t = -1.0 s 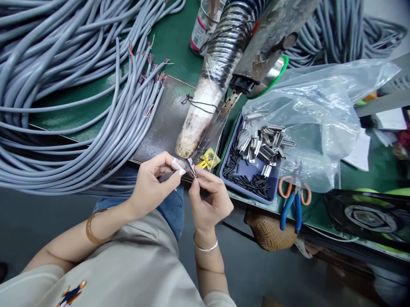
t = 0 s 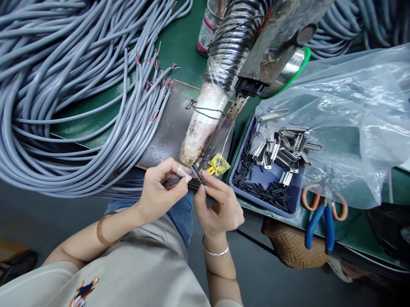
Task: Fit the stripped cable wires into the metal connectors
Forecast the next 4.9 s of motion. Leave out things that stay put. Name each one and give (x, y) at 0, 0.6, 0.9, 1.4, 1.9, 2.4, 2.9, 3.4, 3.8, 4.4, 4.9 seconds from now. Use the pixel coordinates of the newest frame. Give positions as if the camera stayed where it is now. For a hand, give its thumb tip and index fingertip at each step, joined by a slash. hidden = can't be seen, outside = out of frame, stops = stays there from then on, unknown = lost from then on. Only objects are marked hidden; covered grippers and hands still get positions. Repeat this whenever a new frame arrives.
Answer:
grey cable with metal connector: (194, 173) (194, 176) (192, 173) (194, 172) (195, 173) (196, 182) (192, 184) (191, 177) (195, 172) stops
thin silver solder wire: (220, 157) (221, 160) (219, 162) (220, 156) (217, 156) (231, 154) (242, 171) (214, 164) (218, 159) (221, 154) (222, 154)
left hand: (190, 177)/(182, 180) (189, 183)/(185, 185) (188, 181)/(183, 183) (188, 179)/(185, 182) (189, 178)/(186, 180) (195, 188)/(188, 187) (189, 190)/(183, 186) (191, 185)/(180, 184) (191, 177)/(183, 177) stops
right hand: (198, 184)/(199, 189) (199, 187)/(201, 191) (198, 185)/(198, 189) (198, 181)/(199, 184) (198, 182)/(200, 185) (204, 189)/(206, 184) (256, 214)/(261, 210) (195, 189)/(197, 193) (198, 180)/(200, 186) (197, 183)/(198, 191) (198, 183)/(200, 190)

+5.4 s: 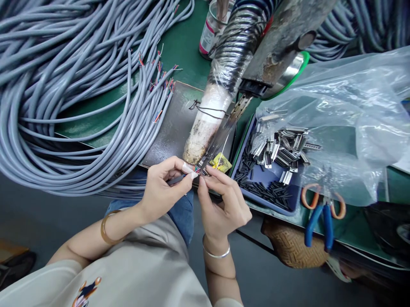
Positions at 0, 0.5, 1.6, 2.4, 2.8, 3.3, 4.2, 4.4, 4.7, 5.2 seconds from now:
grey cable with metal connector: (199, 171) (199, 171) (196, 172) (197, 172) (199, 174) (201, 190) (183, 191) (193, 189) (198, 191) (182, 199)
thin silver solder wire: (222, 153) (224, 152) (223, 155) (222, 154) (226, 158) (242, 179) (251, 154) (221, 179) (219, 171) (216, 171)
left hand: (199, 176)/(189, 177) (197, 175)/(187, 176) (192, 178)/(189, 181) (194, 176)/(188, 179) (194, 183)/(190, 181) (193, 198)/(195, 195) (183, 198)/(179, 198) (191, 199)/(187, 197) (194, 199)/(191, 199) (190, 208)/(189, 195)
right hand: (200, 179)/(202, 183) (199, 180)/(203, 185) (200, 182)/(201, 188) (200, 180)/(201, 186) (203, 185)/(204, 190) (242, 237)/(241, 234) (262, 179)/(263, 183) (214, 197)/(210, 198) (207, 191)/(203, 194) (190, 202)/(186, 205)

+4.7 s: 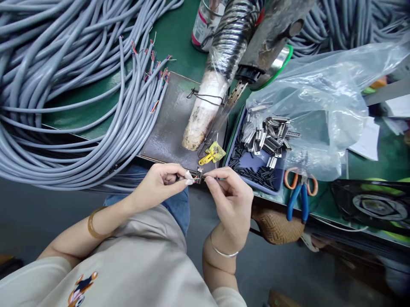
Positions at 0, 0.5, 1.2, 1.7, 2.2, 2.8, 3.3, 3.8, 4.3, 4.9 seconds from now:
grey cable with metal connector: (197, 177) (182, 185) (195, 185) (192, 168) (193, 163) (197, 158) (199, 158) (198, 155) (198, 159) (196, 159)
thin silver solder wire: (216, 157) (213, 157) (211, 159) (223, 169) (213, 152) (214, 144) (215, 145) (216, 143) (214, 145) (222, 145)
left hand: (195, 183)/(191, 185) (191, 193)/(189, 181) (191, 194)/(190, 199) (191, 177)/(185, 178) (194, 172)/(185, 173) (189, 161)/(186, 165) (192, 159)/(187, 164) (190, 158)/(187, 163) (190, 160)/(187, 166) (194, 163)/(188, 167)
right hand: (206, 175)/(202, 179) (190, 187)/(186, 190) (201, 181)/(195, 175) (241, 188)/(248, 181) (203, 173)/(205, 177) (202, 169)/(203, 170) (203, 166)/(205, 170) (201, 162)/(201, 160) (201, 166)/(204, 171) (221, 174)/(229, 171)

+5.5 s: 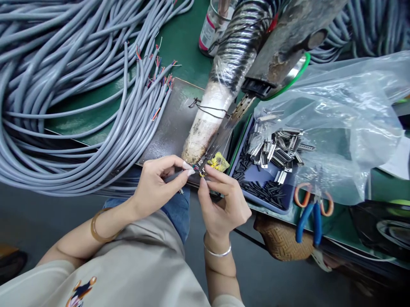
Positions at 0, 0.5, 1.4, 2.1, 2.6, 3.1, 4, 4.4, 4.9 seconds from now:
left hand: (190, 171)/(188, 174) (191, 170)/(186, 175) (189, 178)/(195, 181) (189, 175)/(189, 177) (189, 174)/(186, 176) (190, 176)/(187, 179) stops

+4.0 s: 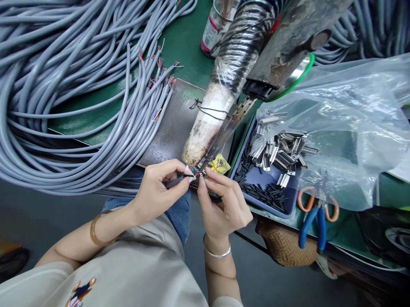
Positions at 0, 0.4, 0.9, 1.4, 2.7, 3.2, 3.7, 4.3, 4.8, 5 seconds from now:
right hand: (200, 179)/(201, 183) (200, 180)/(202, 187) (200, 181)/(202, 187) (199, 178)/(200, 182) (198, 182)/(199, 185) (200, 185)/(201, 188) (206, 192)/(208, 192) (199, 180)/(201, 186) (198, 182)/(201, 187) (200, 183)/(204, 188)

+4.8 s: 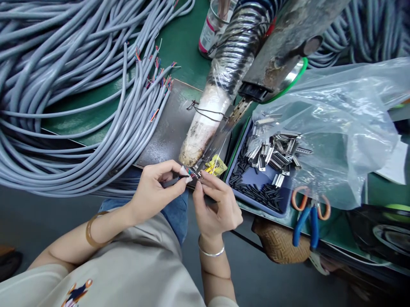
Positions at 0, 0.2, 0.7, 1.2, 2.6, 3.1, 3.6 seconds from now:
left hand: (187, 178)/(184, 180) (188, 179)/(185, 181) (194, 189)/(185, 184) (191, 189)/(182, 190) (186, 175)/(185, 180) (185, 179)/(185, 185) (184, 173)/(186, 178)
right hand: (194, 182)/(198, 188) (197, 184)/(201, 189) (205, 192)/(209, 194) (198, 189)/(200, 194) (197, 181)/(198, 189) (197, 185)/(196, 186) (196, 178)/(196, 179)

